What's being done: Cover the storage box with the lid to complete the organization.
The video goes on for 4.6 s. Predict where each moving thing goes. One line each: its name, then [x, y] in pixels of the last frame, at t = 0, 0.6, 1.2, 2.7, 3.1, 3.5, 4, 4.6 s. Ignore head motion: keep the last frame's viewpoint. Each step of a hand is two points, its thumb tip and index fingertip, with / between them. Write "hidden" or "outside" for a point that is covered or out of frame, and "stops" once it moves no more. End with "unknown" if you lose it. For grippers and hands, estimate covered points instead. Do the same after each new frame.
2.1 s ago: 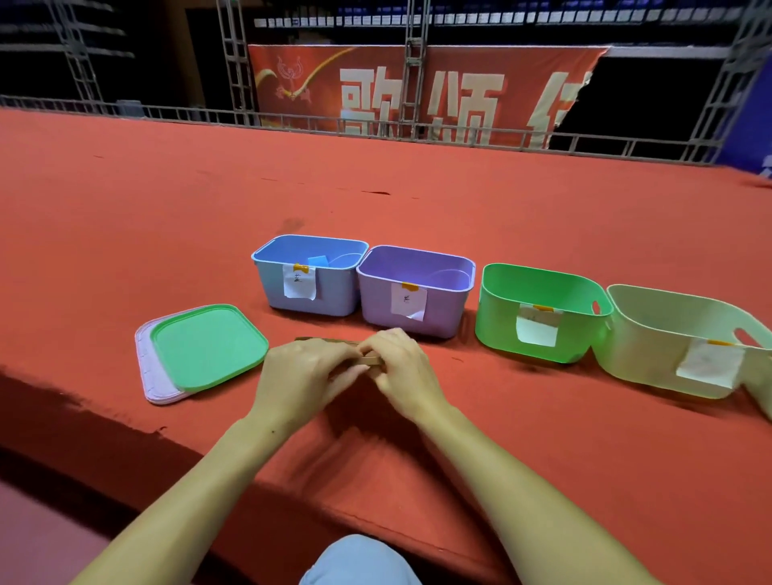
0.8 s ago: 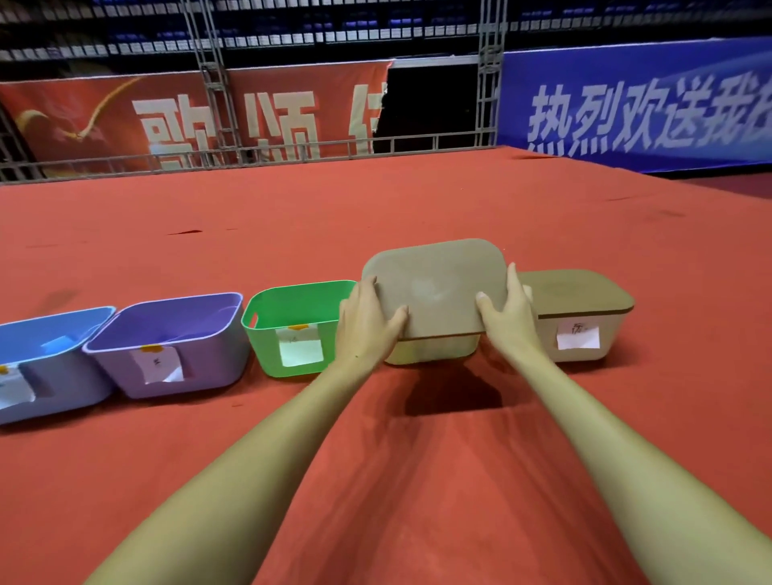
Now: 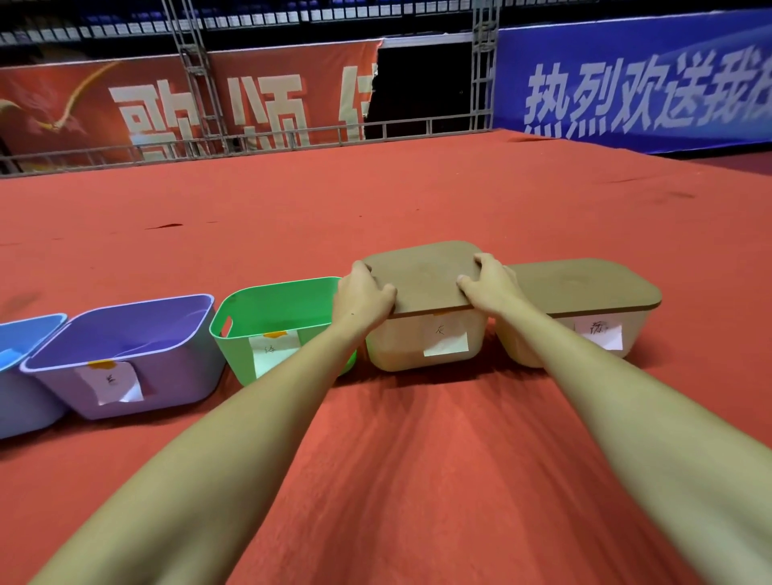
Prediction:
brown plastic lid: [427, 276] [447, 283] [444, 288] [444, 290] [444, 292] [429, 293] stops
left hand: [383, 290]/[367, 276] [397, 297]/[390, 284] [392, 294]/[388, 290] [425, 301]/[408, 298] [425, 300]/[406, 301] [390, 302]/[391, 298] [147, 378]/[152, 384] outside
right hand: [461, 279]/[478, 260] [487, 282]/[503, 266] [479, 283]/[480, 283] [468, 288]/[471, 275] [466, 287]/[479, 287] [439, 286]/[438, 282] [230, 345]/[222, 351] outside

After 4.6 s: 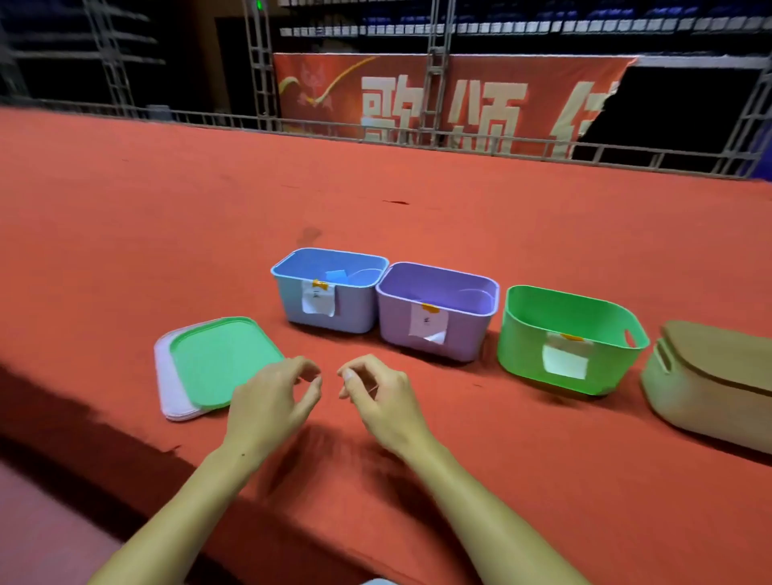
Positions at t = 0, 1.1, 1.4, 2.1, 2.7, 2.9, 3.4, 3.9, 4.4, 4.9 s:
green plastic lid: [224, 359] [405, 342] [488, 340] [586, 287] [576, 306] [575, 309] [575, 315] stops
left hand: [319, 381]/[317, 375] [366, 307]/[371, 308] [437, 295]/[430, 288] [538, 268]/[513, 253] [532, 295]/[512, 291] [533, 296]/[511, 299] [517, 306]/[522, 309] [562, 313]/[532, 296] [558, 309]/[528, 325] [542, 318]/[533, 311]
right hand: [348, 372]/[344, 376] [443, 372]/[469, 330] [548, 372]/[563, 338] [644, 315]/[660, 300] [627, 322]/[633, 330] [623, 320]/[633, 328] [621, 322]/[621, 317] [615, 322]/[623, 314] [606, 322]/[618, 329] [579, 334]/[595, 318]

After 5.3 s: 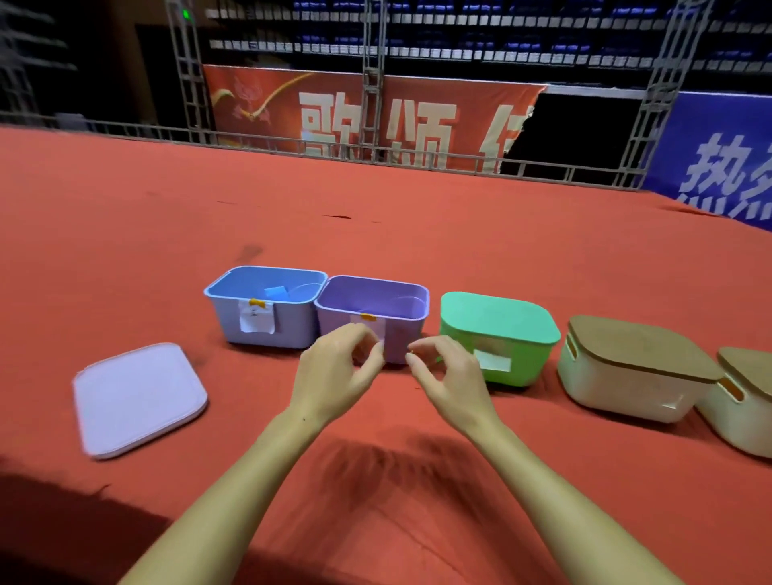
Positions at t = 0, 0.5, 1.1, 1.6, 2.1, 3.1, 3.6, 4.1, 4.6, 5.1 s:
pale purple plastic lid: [139, 397] [139, 397] [153, 398] [241, 361] [348, 353] [373, 300] [385, 307] [387, 296] [383, 303] [388, 304]
left hand: [377, 348]/[369, 356] [209, 420]/[207, 410] [200, 410]/[197, 413] [235, 354]/[231, 354] [291, 300]/[294, 301] [324, 284]/[319, 269] [338, 291]/[331, 280] [345, 281]/[342, 270] [347, 287]/[348, 278] [369, 295]/[369, 284]
right hand: [411, 358]/[412, 351] [262, 397]/[261, 394] [239, 404]/[237, 401] [273, 388]/[279, 365] [393, 369]/[420, 332] [421, 292]/[426, 290] [429, 295]/[440, 294] [431, 289]/[442, 262] [421, 297]/[429, 304] [407, 305]/[423, 290]

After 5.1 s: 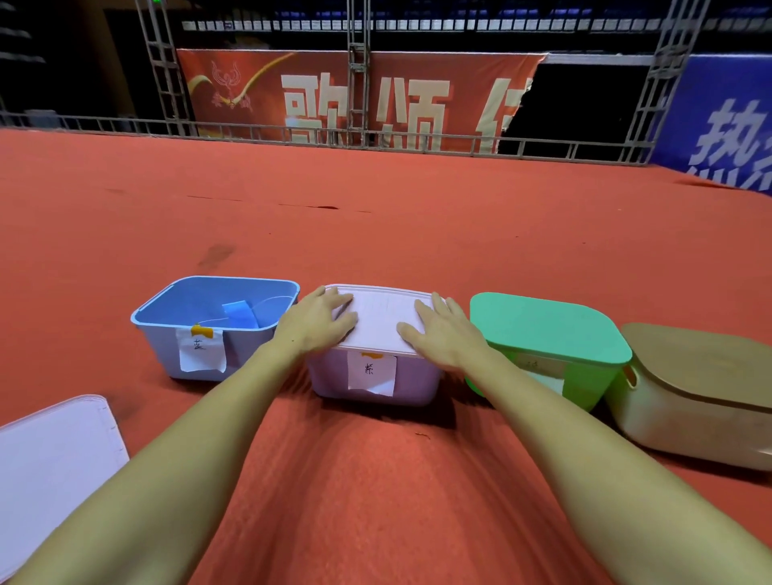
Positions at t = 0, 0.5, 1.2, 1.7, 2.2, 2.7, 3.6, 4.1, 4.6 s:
pale purple plastic lid: [46, 473] [46, 473] [46, 473] [46, 473] [46, 473] [70, 478] [237, 312] [228, 273] [235, 291]
left hand: [351, 312]/[350, 296] [358, 316]/[348, 313] [356, 315]/[348, 321] [336, 343]/[344, 337] [143, 469]/[150, 466] [119, 513]/[106, 512] [107, 292]/[100, 268] [149, 269]/[133, 282] [171, 286]/[145, 301]
right hand: [402, 324]/[421, 300] [397, 325]/[419, 305] [394, 323]/[400, 313] [375, 335]/[381, 302] [243, 440]/[235, 418] [182, 486]/[178, 462] [294, 367]/[333, 322] [265, 285]/[285, 281] [274, 306]/[272, 304]

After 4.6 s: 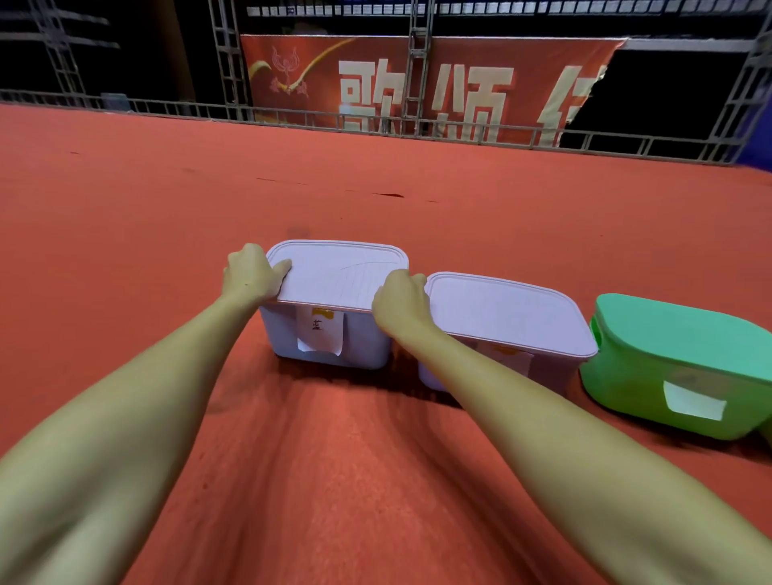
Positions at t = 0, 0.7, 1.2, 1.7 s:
left hand: [283, 264]/[260, 278] [320, 269]/[320, 258] [329, 278]/[322, 268] [335, 283]/[311, 289]
right hand: [395, 292]/[389, 290] [362, 290]/[383, 278] [354, 288]/[372, 276] [368, 289]/[376, 289]

